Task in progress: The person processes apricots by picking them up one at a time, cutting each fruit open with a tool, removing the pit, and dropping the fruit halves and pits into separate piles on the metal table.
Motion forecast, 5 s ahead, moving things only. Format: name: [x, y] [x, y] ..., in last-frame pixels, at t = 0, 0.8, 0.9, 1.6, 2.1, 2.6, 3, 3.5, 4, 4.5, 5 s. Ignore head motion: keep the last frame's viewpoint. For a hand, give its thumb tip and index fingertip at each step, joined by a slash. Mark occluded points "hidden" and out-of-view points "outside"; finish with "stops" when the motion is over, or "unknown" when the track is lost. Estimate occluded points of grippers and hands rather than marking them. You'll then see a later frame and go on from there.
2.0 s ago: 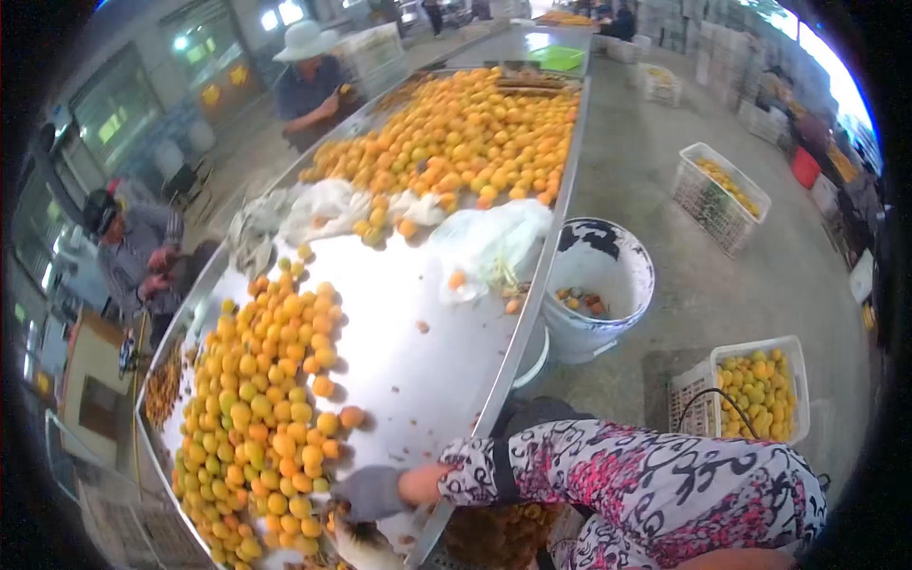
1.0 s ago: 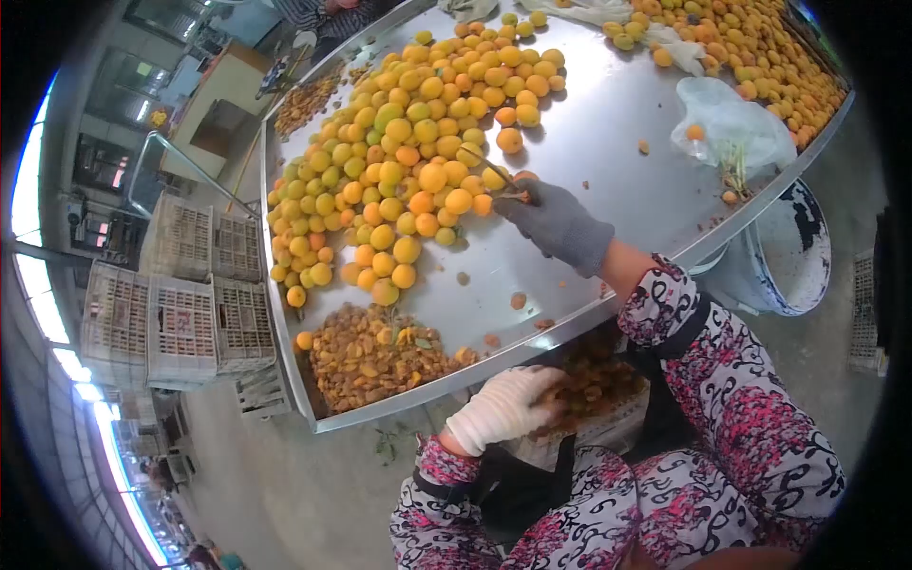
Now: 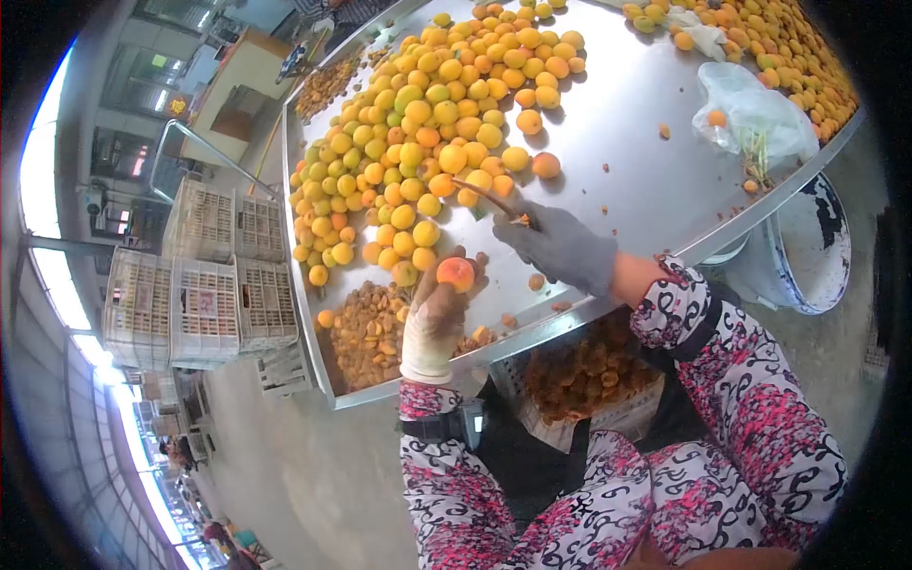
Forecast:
curved knife with red handle: [507, 211] [492, 235] [489, 236] [491, 241] [493, 247] [492, 261] [496, 268] [491, 272] [483, 267] [492, 265] [501, 217]
red-blushed apricot: [455, 274] [463, 272] [469, 273] [483, 267] [444, 257] [438, 258] [450, 249] [456, 258] [453, 262] [450, 263] [478, 252]
left hand: [446, 284]/[459, 252] [445, 284]/[469, 246] [448, 285]/[475, 248] [473, 264]/[491, 249] [437, 269]/[434, 235] [431, 273]/[431, 232] [436, 258]/[460, 232] [434, 251]/[456, 234] [447, 261]/[454, 235] [439, 261]/[455, 236] [486, 261]/[486, 234]
right hand: [496, 231]/[510, 233] [492, 250]/[497, 264] [490, 249]/[496, 265] [487, 253]/[504, 262] [491, 259]/[506, 252] [485, 276]/[502, 268] [483, 278]/[500, 278] [484, 286]/[506, 281] [477, 279]/[497, 303] [486, 279]/[508, 272] [488, 250]/[503, 248]

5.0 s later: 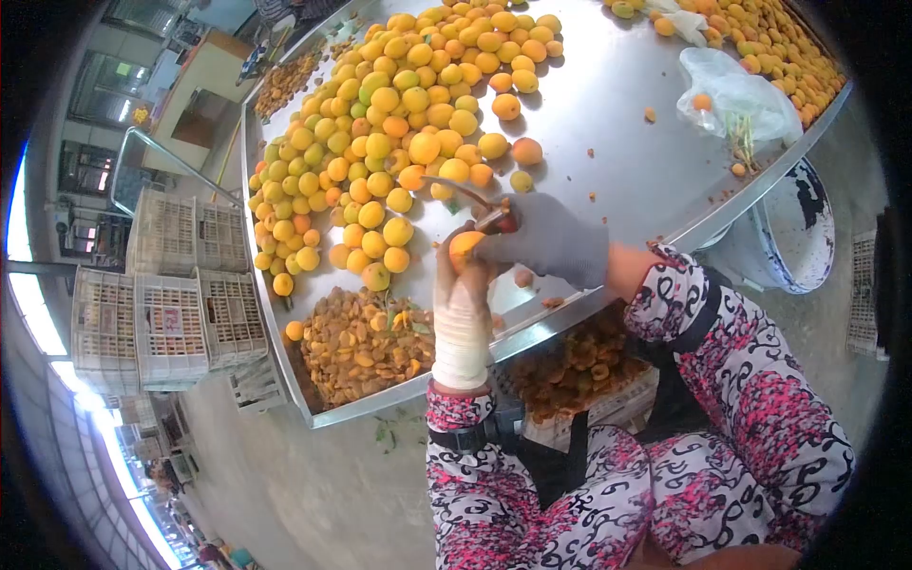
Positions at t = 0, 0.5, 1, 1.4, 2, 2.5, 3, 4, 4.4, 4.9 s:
curved knife with red handle: [487, 208] [483, 214] [486, 218] [495, 252] [491, 270] [501, 273] [496, 275] [509, 204] [509, 196] [502, 202]
red-blushed apricot: [466, 249] [473, 254] [472, 250] [445, 254] [450, 271] [468, 285] [474, 291] hidden hidden hidden
orange apricot: [412, 177] [412, 177] [412, 177] [412, 177] [412, 177] [412, 177] [412, 177] [400, 158] [431, 237] [482, 255]
left hand: [472, 260]/[469, 228] [494, 278]/[497, 253] [484, 264]/[467, 233] [416, 261]/[442, 237] [411, 260]/[457, 244] [450, 270]/[468, 258] [458, 275]/[476, 266] [422, 187]/[399, 160] [451, 249]/[423, 221] [496, 277]/[443, 231]
right hand: [476, 247]/[491, 243] [480, 246]/[488, 234] [480, 249]/[491, 235] [493, 268]/[509, 251] [514, 275]/[518, 265] [528, 272]/[525, 266] [523, 268]/[519, 263] [515, 225]/[526, 212] [499, 226]/[512, 231] [494, 239]/[480, 240]

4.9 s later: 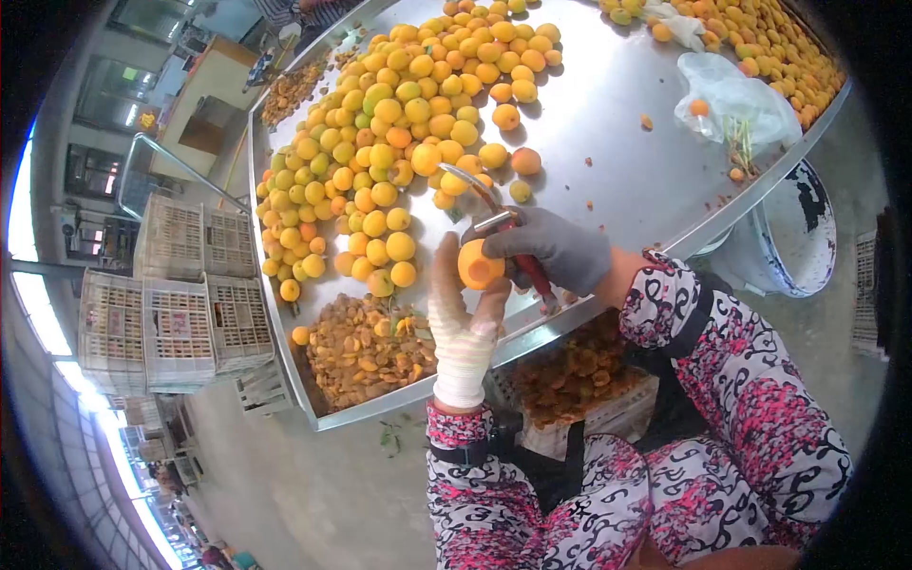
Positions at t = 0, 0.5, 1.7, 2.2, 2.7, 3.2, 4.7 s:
curved knife with red handle: [497, 212] [491, 223] [492, 226] [475, 262] [487, 279] [478, 287] [484, 223]
orange apricot: [479, 264] [469, 269] [452, 274] [428, 285] [429, 283] [442, 275] [472, 259]
left hand: [493, 285]/[442, 240] [493, 288]/[450, 242] [476, 286]/[437, 251] [443, 292]/[421, 254] [443, 287]/[422, 256] [415, 264]/[440, 248] [475, 287]/[466, 245]
right hand: [489, 248]/[478, 248] [478, 245]/[477, 253] [484, 243]/[485, 248] [481, 284]/[482, 271] [488, 304]/[498, 285] [476, 305]/[483, 290] [482, 256]/[483, 248]

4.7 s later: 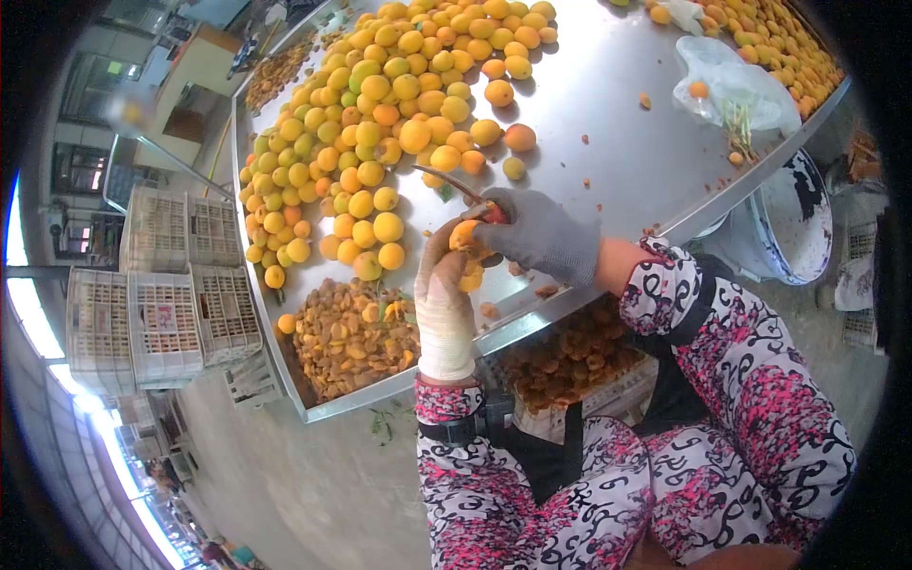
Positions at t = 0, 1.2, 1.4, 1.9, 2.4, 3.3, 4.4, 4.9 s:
curved knife with red handle: [477, 199] [495, 224] [506, 207] [493, 183] [495, 197] [483, 207] [479, 216] [473, 229]
orange apricot: [466, 238] [500, 259] [489, 301] hidden hidden hidden hidden hidden
large yellow apricot: [388, 227] [388, 227] [388, 227] [388, 227] [417, 234] [459, 245] [455, 260] [467, 272]
left hand: [469, 268]/[459, 223] [513, 276]/[501, 241] [495, 302]/[498, 278] [406, 257]/[368, 238] [433, 237]/[405, 215] [482, 261]/[436, 220] [460, 279]/[461, 233] [461, 282]/[471, 244]
right hand: [476, 235]/[477, 227] [506, 257]/[511, 246] [493, 228]/[499, 239] [486, 207]/[498, 222] [480, 223]/[496, 236] [473, 224]/[474, 248] [479, 232]/[486, 238] [474, 244]/[489, 247]

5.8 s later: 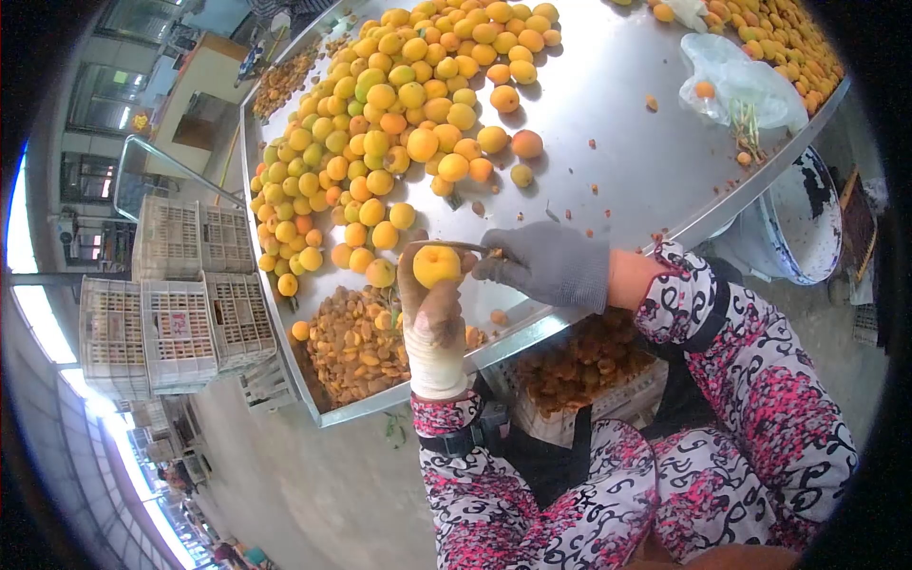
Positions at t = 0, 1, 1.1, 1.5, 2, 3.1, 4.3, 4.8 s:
curved knife with red handle: [482, 251] [480, 268] [478, 260] [477, 260] [477, 267] [553, 100] [469, 252] [501, 224]
large yellow apricot: [436, 266] [434, 253] [429, 248] [436, 249] [446, 256] [511, 265] [462, 268] [439, 275]
left hand: [444, 281]/[423, 241] [421, 257]/[456, 232] [405, 256]/[445, 232] [424, 255]/[452, 238] [440, 256]/[449, 245] [478, 254]/[518, 236] [434, 258]/[460, 236] [410, 261]/[443, 250]
right hand: [481, 270]/[492, 261] [468, 284]/[483, 274] [468, 280]/[483, 270] [466, 279]/[477, 267] [472, 284]/[491, 272] [508, 120]/[497, 142] [471, 267]/[475, 247] [502, 248]/[505, 225]

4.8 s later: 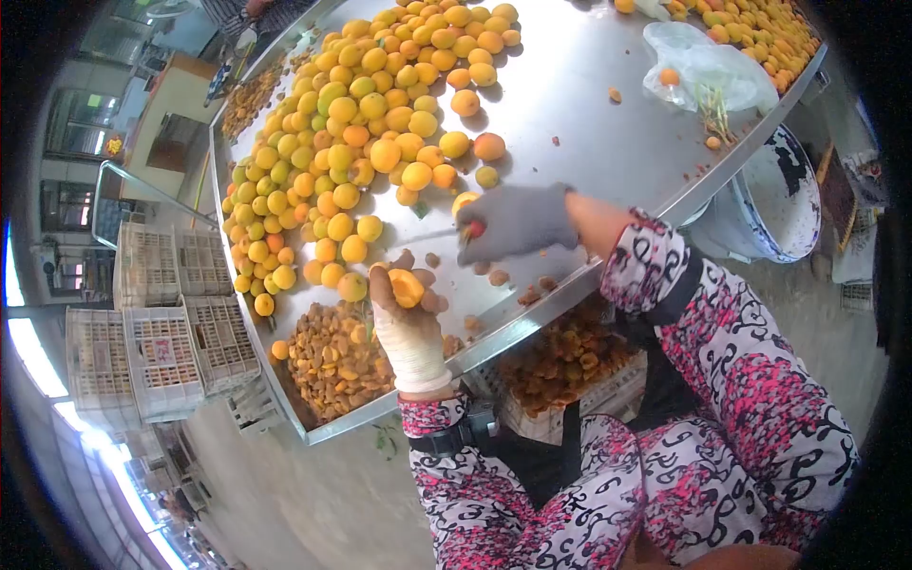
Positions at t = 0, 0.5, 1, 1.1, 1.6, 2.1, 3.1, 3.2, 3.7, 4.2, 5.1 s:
curved knife with red handle: [463, 231] [457, 203] [492, 309] [491, 315] [454, 229] [454, 227] [435, 207] [434, 209] [430, 250] [435, 260] [443, 243]
large yellow apricot: [405, 286] [440, 299] [507, 359] [513, 370] hidden hidden hidden hidden hidden hidden hidden
small yellow apricot: [379, 269] [379, 269] [379, 269] [379, 269] [379, 269] [380, 273] [426, 276] [419, 283] [428, 292] [437, 300] [390, 279]
left hand: [375, 274]/[407, 260] [445, 294]/[446, 271] [491, 361]/[492, 326] [501, 361]/[502, 337] [400, 297]/[399, 281] [386, 289]/[363, 260] [421, 291]/[422, 255] [413, 300]/[419, 256] [416, 306]/[430, 264] [424, 299]/[443, 273] [370, 294]/[386, 256]
right hand: [464, 254]/[468, 231] [458, 215]/[466, 205] [507, 348]/[500, 331] [514, 353]/[509, 341] [449, 262]/[464, 270] [451, 258]/[465, 261] [430, 234]/[441, 241] [432, 235]/[442, 248] [431, 269]/[447, 269] [436, 273]/[463, 275] [442, 261]/[455, 249]

